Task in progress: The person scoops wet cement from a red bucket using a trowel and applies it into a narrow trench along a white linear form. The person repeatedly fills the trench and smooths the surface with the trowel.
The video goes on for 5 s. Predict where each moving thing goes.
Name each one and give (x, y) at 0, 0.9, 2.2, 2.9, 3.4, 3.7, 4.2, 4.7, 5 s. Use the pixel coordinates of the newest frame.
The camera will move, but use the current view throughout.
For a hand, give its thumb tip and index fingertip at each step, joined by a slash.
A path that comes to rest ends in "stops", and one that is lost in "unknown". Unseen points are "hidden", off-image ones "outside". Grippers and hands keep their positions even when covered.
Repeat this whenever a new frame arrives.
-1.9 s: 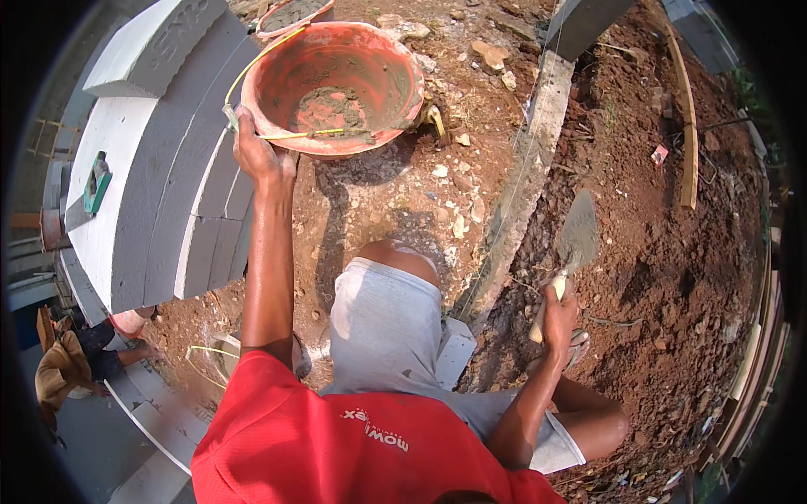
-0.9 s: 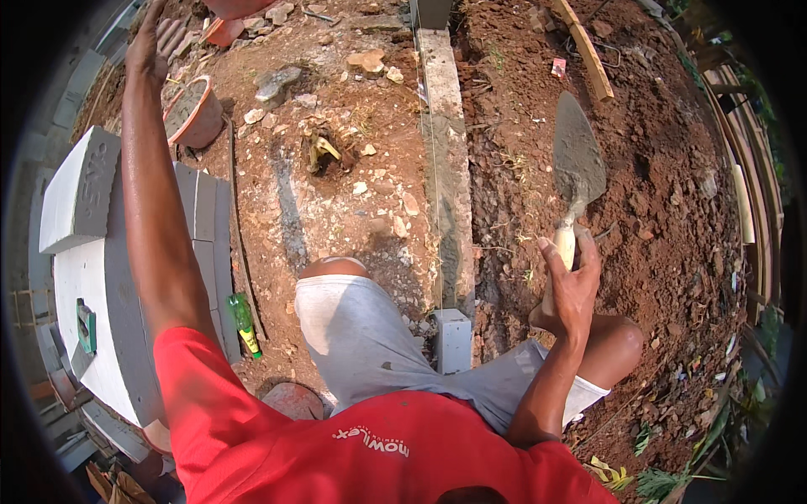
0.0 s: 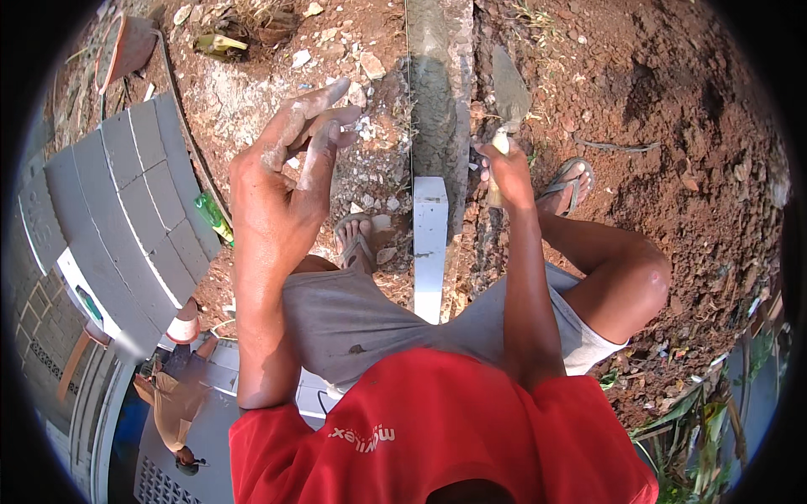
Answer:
trowel with wooden handle: (506, 113) (534, 271) (505, 262) (277, 143) (283, 171) (287, 184) (469, 49) (453, 113) (455, 168)
pale red bucket of wet cement: (259, 304) (259, 304) (230, 168) (248, 166) stops
left hand: (331, 130)/(337, 90) (222, 311)/(237, 310) (195, 240)/(222, 240) (239, 304)/(241, 299) (397, 410)/(386, 401) (405, 403)/(395, 394) (405, 397)/(395, 392) stops
right hand: (479, 148)/(485, 149) (521, 325)/(530, 324) (500, 342)/(512, 319) (296, 160)/(314, 133) (299, 198)/(329, 173) (322, 220)/(342, 210) (471, 78)/(481, 72) (456, 131)/(466, 139) (459, 193)/(472, 190)

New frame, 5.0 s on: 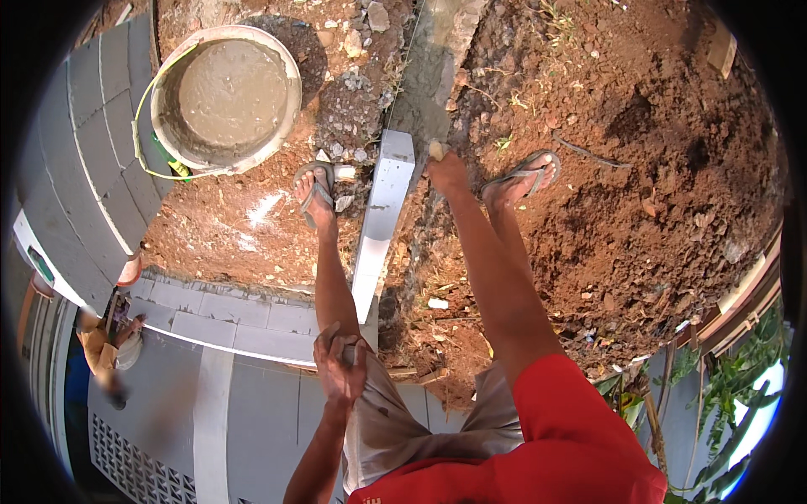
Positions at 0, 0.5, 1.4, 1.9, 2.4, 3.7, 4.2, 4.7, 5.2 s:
trowel with wooden handle: (431, 132) (495, 68) (427, 107) (282, 98) (285, 126) (433, 190) (425, 165) (404, 180) (437, 190)
left hand: (360, 346)/(354, 342) (360, 346)/(354, 342) (360, 344)/(353, 340) (362, 342)/(350, 338) (363, 343)/(351, 337) (361, 343)/(355, 339) (362, 347)/(355, 342) (360, 345)/(352, 342) (339, 336)/(315, 327)
right hand: (430, 158)/(443, 156) (464, 104)/(486, 94) (426, 138)/(450, 136) (331, 144)/(346, 106) (314, 152)/(323, 137) (449, 233)/(456, 208) (438, 210)/(447, 193) (407, 232)/(422, 203) (454, 262)/(459, 217)

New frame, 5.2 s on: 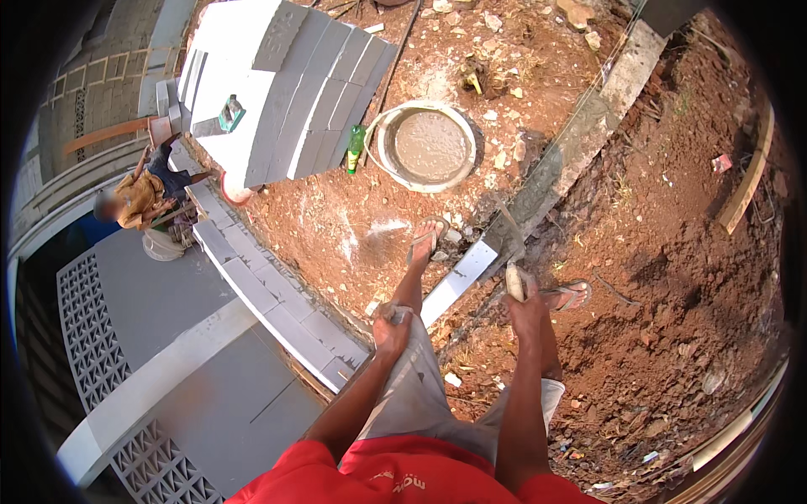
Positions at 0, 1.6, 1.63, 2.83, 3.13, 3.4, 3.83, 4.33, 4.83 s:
trowel with wooden handle: (513, 252) hidden hidden (444, 179) stops
white lightweight concrete block: (252, 35) (268, 93) (272, 94) (321, 184) (461, 241) (564, 283) (567, 247) (553, 199) (539, 199)
left hand: (411, 312)/(396, 303) (281, 124)/(324, 129) (289, 132)/(332, 141) (274, 223)/(296, 221) (386, 295)/(410, 257) (506, 284)/(516, 280) (508, 254)/(505, 260) (499, 247)/(498, 256) (490, 246)/(488, 253)
right hand: (505, 294)/(517, 273) (326, 27)/(354, 29) (333, 27)/(359, 31) (327, 277)/(389, 220) (529, 309)/(548, 276) (576, 333)/(598, 317) (571, 243)/(604, 262) (550, 190)/(581, 204) (533, 189)/(565, 203)

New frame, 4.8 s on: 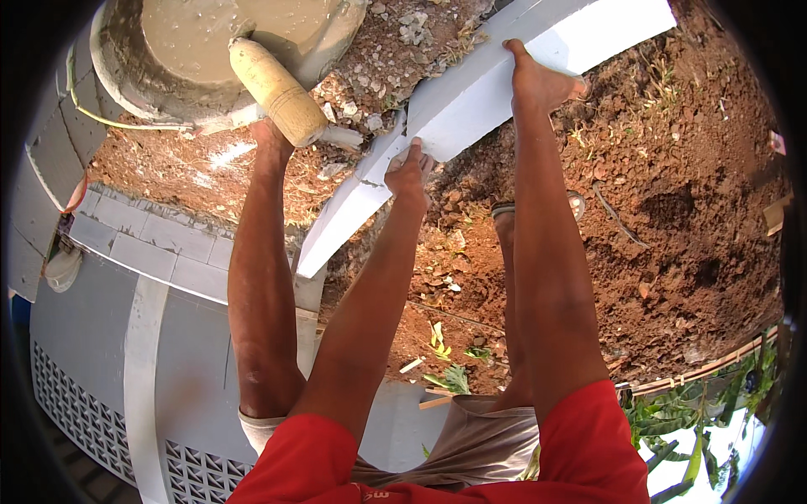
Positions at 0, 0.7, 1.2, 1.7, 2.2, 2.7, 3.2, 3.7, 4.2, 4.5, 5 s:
white lightweight concrete block: (523, 66) (512, 54) (510, 55) (517, 46) (513, 48) (518, 47) (525, 43) (521, 42) (514, 51) (544, 68) (636, 180)
left hand: (417, 139)/(414, 145) (409, 133)/(408, 143) (408, 131)/(401, 142) (453, 145)/(426, 139) (445, 168)/(420, 136) (449, 171)/(418, 131) (450, 168)/(422, 132) (438, 149)/(413, 138) (419, 143)/(399, 145) (404, 153)/(392, 163) (489, 211)/(491, 209)
right hand: (508, 42)/(567, 75) (490, 38)/(553, 73) (491, 49)/(557, 78) (489, 67)/(547, 72) (490, 70)/(545, 77) (493, 72)/(545, 75) (536, 32)/(601, 56) (517, 20)/(583, 54) (495, 35)/(576, 67) (521, 59)/(585, 88) (647, 199)/(670, 209)

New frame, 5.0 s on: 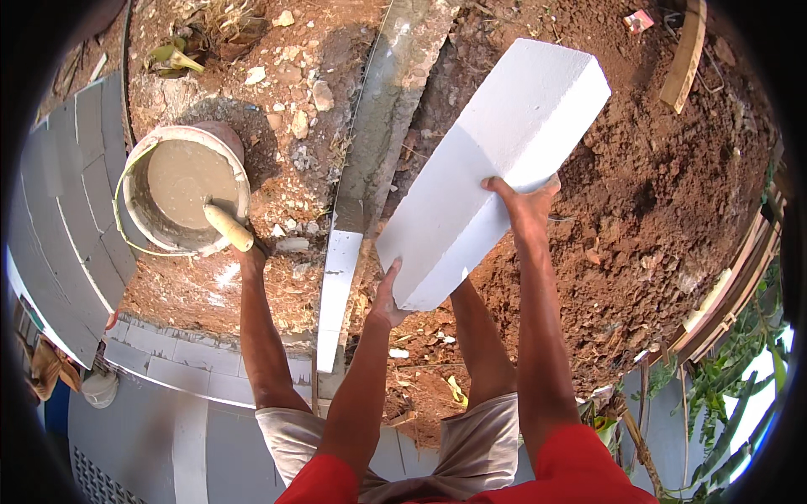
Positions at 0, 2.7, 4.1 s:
trowel with wooden handle: (223, 223) (205, 223) hidden
white lightweight concrete block: (489, 174) (122, 121) (122, 121)
right hand: (486, 183)/(542, 174) (215, 257)/(233, 209) unknown

